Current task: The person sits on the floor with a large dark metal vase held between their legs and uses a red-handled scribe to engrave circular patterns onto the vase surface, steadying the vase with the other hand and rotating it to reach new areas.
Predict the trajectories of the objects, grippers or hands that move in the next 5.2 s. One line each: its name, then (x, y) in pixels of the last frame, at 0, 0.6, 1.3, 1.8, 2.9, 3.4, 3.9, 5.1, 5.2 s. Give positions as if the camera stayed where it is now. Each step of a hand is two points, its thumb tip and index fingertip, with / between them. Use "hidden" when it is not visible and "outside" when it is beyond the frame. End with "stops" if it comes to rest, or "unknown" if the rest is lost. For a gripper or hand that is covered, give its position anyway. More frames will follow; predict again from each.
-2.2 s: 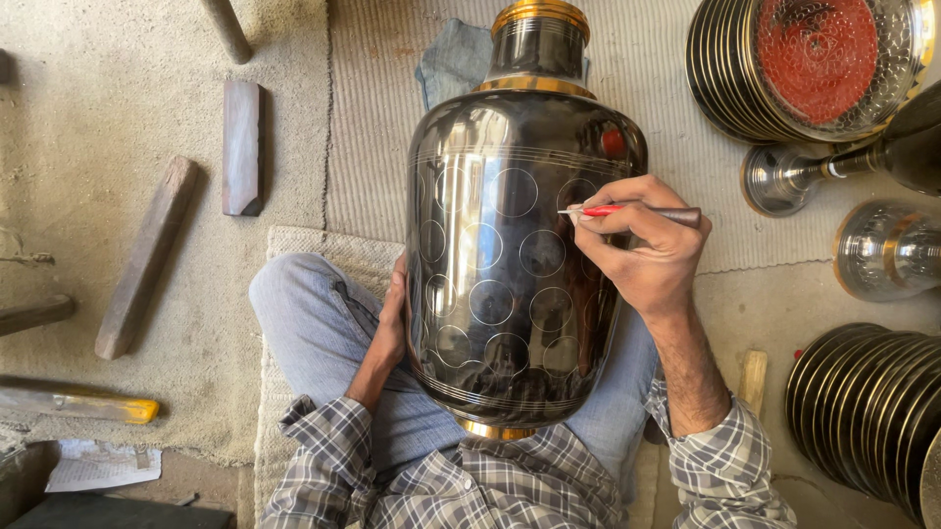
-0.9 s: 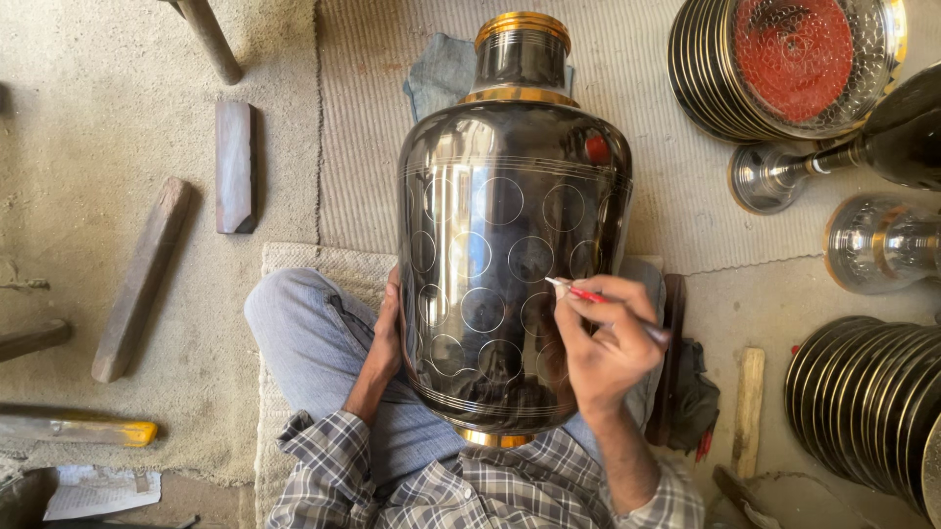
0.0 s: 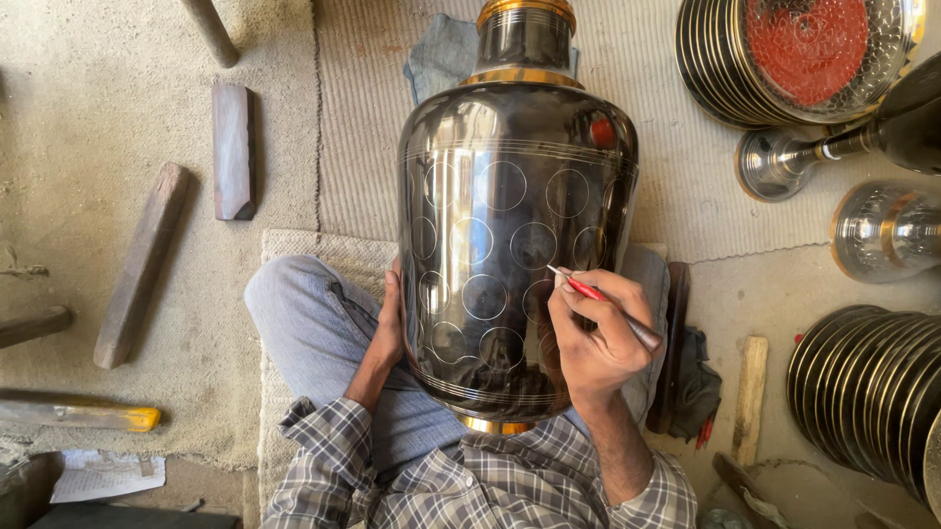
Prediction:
red-handled scribe: (591, 294) (580, 308) (575, 309) (576, 309) (586, 311) (659, 299) (583, 329) stops
right hand: (555, 278)/(565, 292) (541, 293)/(554, 307) (536, 298)/(549, 310) (537, 298)/(549, 308) (552, 309)/(565, 319) (635, 301)/(650, 307) (551, 328)/(564, 338) (539, 326)/(558, 335) (539, 330)/(558, 338)

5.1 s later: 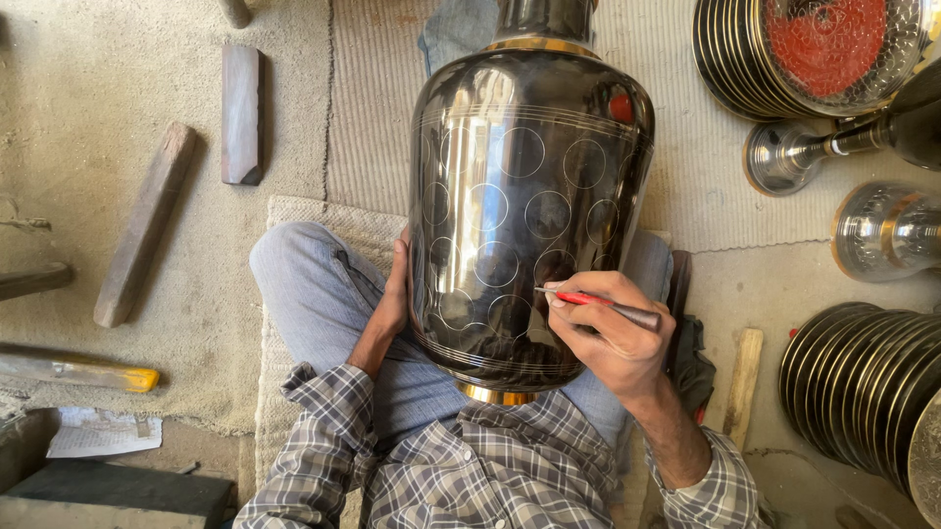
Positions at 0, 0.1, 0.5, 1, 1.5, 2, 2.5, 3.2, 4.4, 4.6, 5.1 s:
red-handled scribe: (584, 300) (584, 302) (583, 320) (579, 337) (572, 351) (578, 343) hidden hidden (631, 154) (631, 154) (623, 163)
left hand: (397, 243)/(420, 218) (397, 243)/(420, 218) (398, 242)/(420, 218) (397, 242)/(420, 218) (396, 242)/(419, 219) (395, 241)/(418, 217) (391, 233)/(421, 213) (407, 241)/(409, 208) (391, 257)/(423, 244) stops
right hand: (544, 300)/(563, 309) (544, 304)/(564, 312) (544, 320)/(563, 328) (540, 337)/(558, 344) (534, 345)/(550, 353) (541, 341)/(555, 346) (633, 265)/(646, 272) (658, 219)/(667, 226) (598, 144)/(602, 155) (597, 142)/(602, 155) (587, 154)/(594, 166)

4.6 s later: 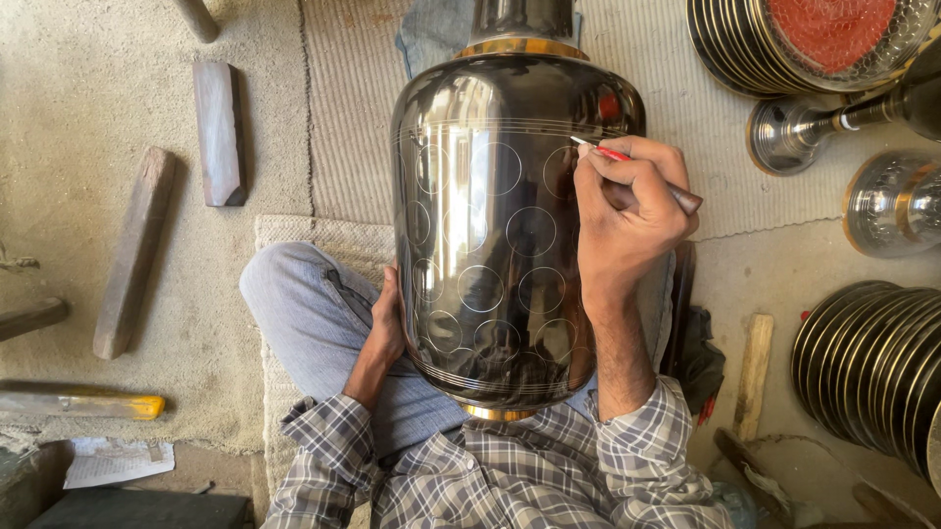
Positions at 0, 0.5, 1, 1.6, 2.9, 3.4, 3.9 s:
red-handled scribe: (620, 159) (613, 168) (604, 176) (605, 184) (613, 240) (596, 271) (596, 272)
right hand: (584, 147)/(590, 161) (575, 160)/(583, 173) (565, 170)/(578, 181) (562, 186)/(581, 194) (575, 234)/(588, 247) (560, 257)/(571, 270) (559, 255)/(570, 272)

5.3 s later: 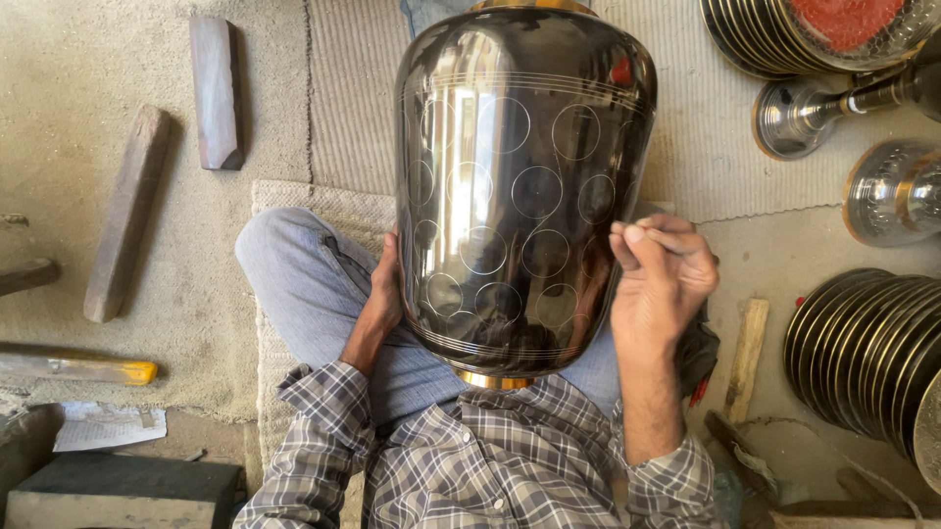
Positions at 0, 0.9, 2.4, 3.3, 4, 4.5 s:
red-handled scribe: (654, 232) (572, 266) (570, 333) hidden hidden hidden
left hand: (386, 235)/(412, 216) (389, 231)/(412, 210) (391, 231)/(410, 212) (386, 230)/(414, 211) (404, 248)/(388, 202) (401, 248)/(386, 207)
right hand: (631, 239)/(647, 241) (537, 270)/(553, 276) (525, 326)/(545, 336) (657, 191)/(671, 198) (648, 202)/(640, 202) (648, 200)/(648, 199)

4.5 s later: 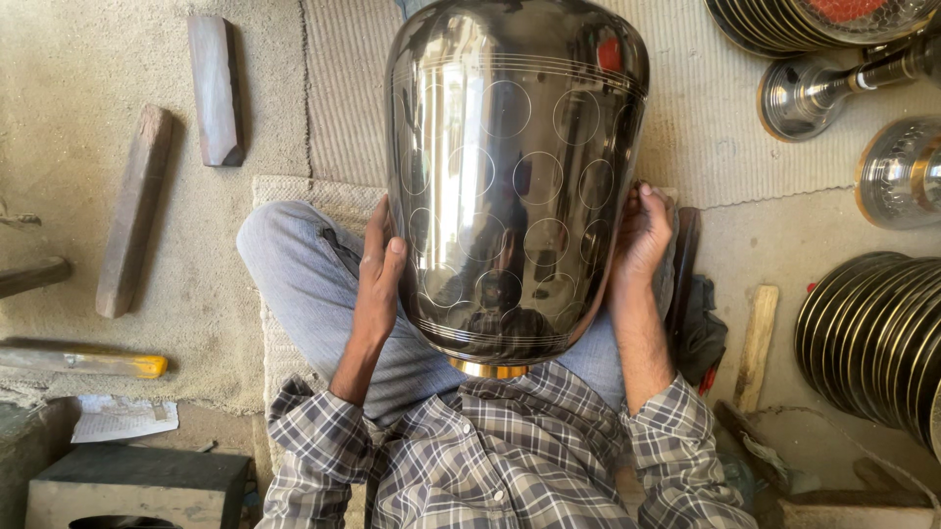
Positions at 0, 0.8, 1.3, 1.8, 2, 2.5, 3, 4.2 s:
red-handled scribe: hidden (636, 102) (639, 105) (640, 105) (639, 106) (635, 110) (624, 120) (623, 137)
left hand: (398, 243)/(384, 202) (386, 241)/(407, 218) stops
right hand: (648, 189)/(649, 188) (599, 99)/(608, 109) (603, 99)/(614, 111) (605, 99)/(612, 115) (601, 99)/(609, 115) (596, 101)/(604, 117) (586, 112)/(595, 129) (579, 143)/(599, 154)

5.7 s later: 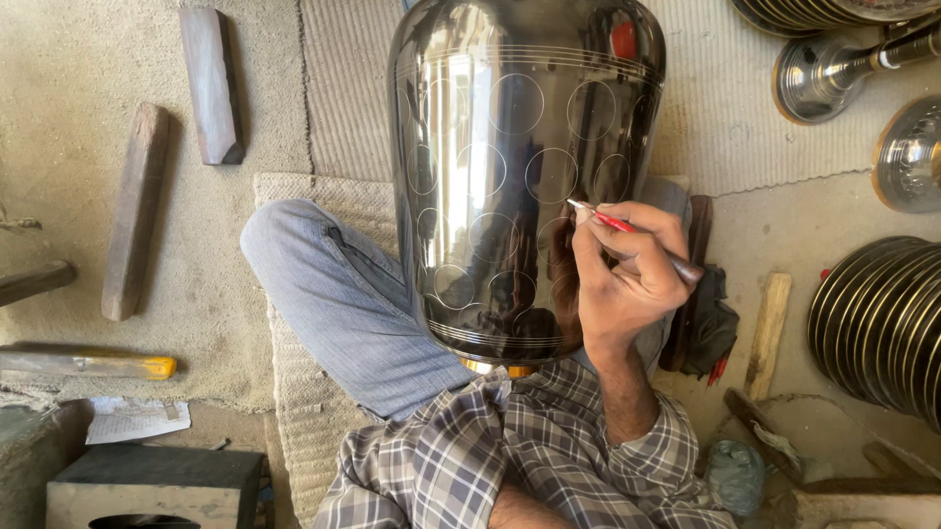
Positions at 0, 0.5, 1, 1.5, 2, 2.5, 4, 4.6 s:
red-handled scribe: (620, 225) (618, 223) (606, 233) (596, 246) (594, 268) (592, 262) (579, 326) hidden
small red tool: hidden hidden hidden (450, 317) (393, 272) (392, 271) (393, 266) hidden
right hand: (581, 214)/(594, 233) (581, 210)/(591, 227) (565, 216)/(576, 234) (552, 232)/(565, 242) (556, 260)/(570, 269) (550, 260)/(566, 266) (543, 323)/(558, 329) (677, 171)/(692, 174)

